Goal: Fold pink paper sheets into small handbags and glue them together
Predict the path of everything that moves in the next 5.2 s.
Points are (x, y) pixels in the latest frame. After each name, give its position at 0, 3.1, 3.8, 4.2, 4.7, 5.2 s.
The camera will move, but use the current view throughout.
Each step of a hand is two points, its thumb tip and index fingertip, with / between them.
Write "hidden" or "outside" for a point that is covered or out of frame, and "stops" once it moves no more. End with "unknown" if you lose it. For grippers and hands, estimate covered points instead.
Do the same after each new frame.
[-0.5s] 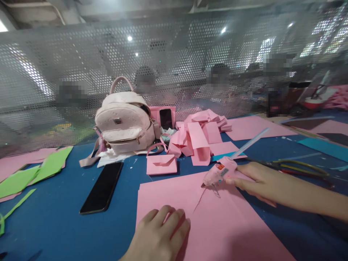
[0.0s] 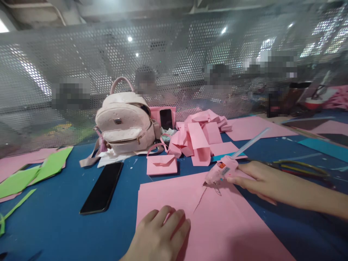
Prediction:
pink hot glue gun: (223, 169) (326, 179) stops
narrow pink paper strip: (198, 200) (199, 202) (198, 199) (196, 199) (195, 209) (196, 210)
left hand: (186, 233)/(189, 219) (183, 214)/(187, 212) (179, 203)/(184, 208) (173, 201)/(178, 206) (182, 213)/(183, 216) (183, 216)/(185, 220)

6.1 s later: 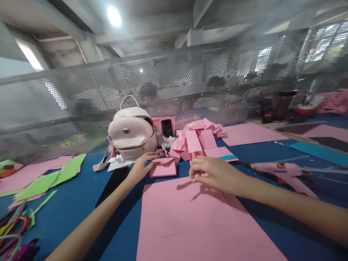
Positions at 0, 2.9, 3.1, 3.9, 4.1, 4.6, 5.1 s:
small pink paper handbag: (164, 168) (164, 173) (164, 173) (169, 174) (171, 178) (176, 183) (176, 183)
left hand: (154, 161)/(160, 157) (160, 163)/(162, 164) (160, 163)/(162, 164) (159, 166)/(162, 164) (162, 167)/(166, 165) (165, 172)/(171, 169) (168, 180)/(159, 163)

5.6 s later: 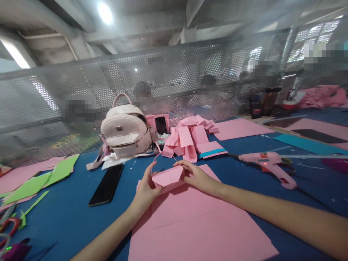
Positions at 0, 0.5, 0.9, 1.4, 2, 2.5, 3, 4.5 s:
left hand: (165, 184)/(157, 162) (164, 185)/(160, 165) (163, 186)/(162, 167) (167, 188)/(159, 165) (168, 187)/(159, 164) (166, 187)/(163, 170) (162, 187)/(163, 171) (163, 182)/(165, 172)
right hand: (182, 180)/(175, 167) (186, 178)/(177, 165) (186, 177)/(178, 165) (179, 185)/(173, 172) (183, 184)/(175, 170) (188, 180)/(178, 168) (185, 178)/(179, 169) (184, 171)/(185, 170)

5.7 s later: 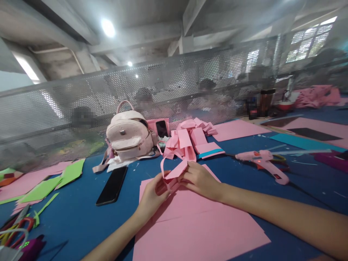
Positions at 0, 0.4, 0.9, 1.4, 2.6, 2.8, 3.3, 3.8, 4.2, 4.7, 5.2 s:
left hand: (175, 191)/(172, 172) (175, 190)/(172, 172) (176, 190)/(173, 172) (177, 191)/(174, 173) (178, 187)/(175, 172) (177, 186)/(173, 172) (174, 187)/(173, 172) (174, 187)/(172, 172) (171, 185)/(167, 168) (162, 175)/(158, 164) (158, 172)/(157, 162)
right hand: (179, 182)/(178, 182) (178, 185)/(176, 184) (176, 188)/(172, 189) (176, 185)/(171, 187) (177, 186)/(171, 181) (178, 183)/(171, 178) (179, 180)/(177, 177) (181, 178)/(180, 178) (181, 186)/(174, 183) (182, 180)/(175, 172) (182, 183)/(174, 173)

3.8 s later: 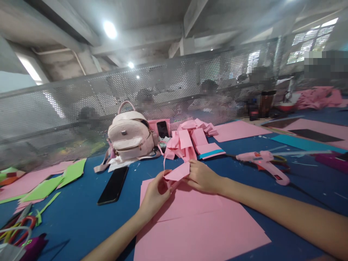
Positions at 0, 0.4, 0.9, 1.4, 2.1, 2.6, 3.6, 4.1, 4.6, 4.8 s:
small pink paper handbag: (177, 175) (175, 175) (171, 173) (171, 173) (171, 173) (172, 173) (178, 186) stops
left hand: (175, 187)/(173, 172) (172, 185)/(168, 168) (163, 175)/(159, 164) (159, 172)/(158, 162) (160, 173)/(158, 163) (160, 174)/(158, 164) (165, 177)/(168, 167) (176, 192)/(171, 178) (168, 189)/(173, 189) (166, 191)/(174, 192)
right hand: (181, 179)/(180, 178) (182, 186)/(175, 183) (183, 180)/(176, 172) (183, 183)/(175, 173) (182, 175)/(176, 173) (183, 173)/(176, 173) (177, 188)/(170, 164) (178, 184)/(171, 162) (178, 186)/(171, 165) (178, 186)/(170, 165)

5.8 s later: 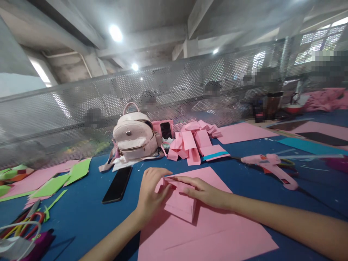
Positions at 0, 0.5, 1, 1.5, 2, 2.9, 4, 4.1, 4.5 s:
small pink paper handbag: (179, 199) (184, 205) (185, 208) (184, 206) (184, 201) (177, 208) (176, 188) (177, 182) (177, 186)
left hand: (171, 181)/(173, 178) (173, 183)/(172, 183) (177, 187)/(173, 193) (177, 188)/(174, 193) (173, 185)/(176, 184) (168, 176)/(171, 168) (165, 180)/(161, 167) (175, 189)/(163, 165) (182, 207)/(166, 165)
right hand: (181, 189)/(169, 178) (183, 179)/(188, 186) (181, 183)/(178, 179) (184, 183)/(179, 181) (183, 179)/(183, 183) (182, 192)/(173, 180) (186, 199)/(178, 163) (186, 192)/(182, 158) (187, 200)/(177, 165)

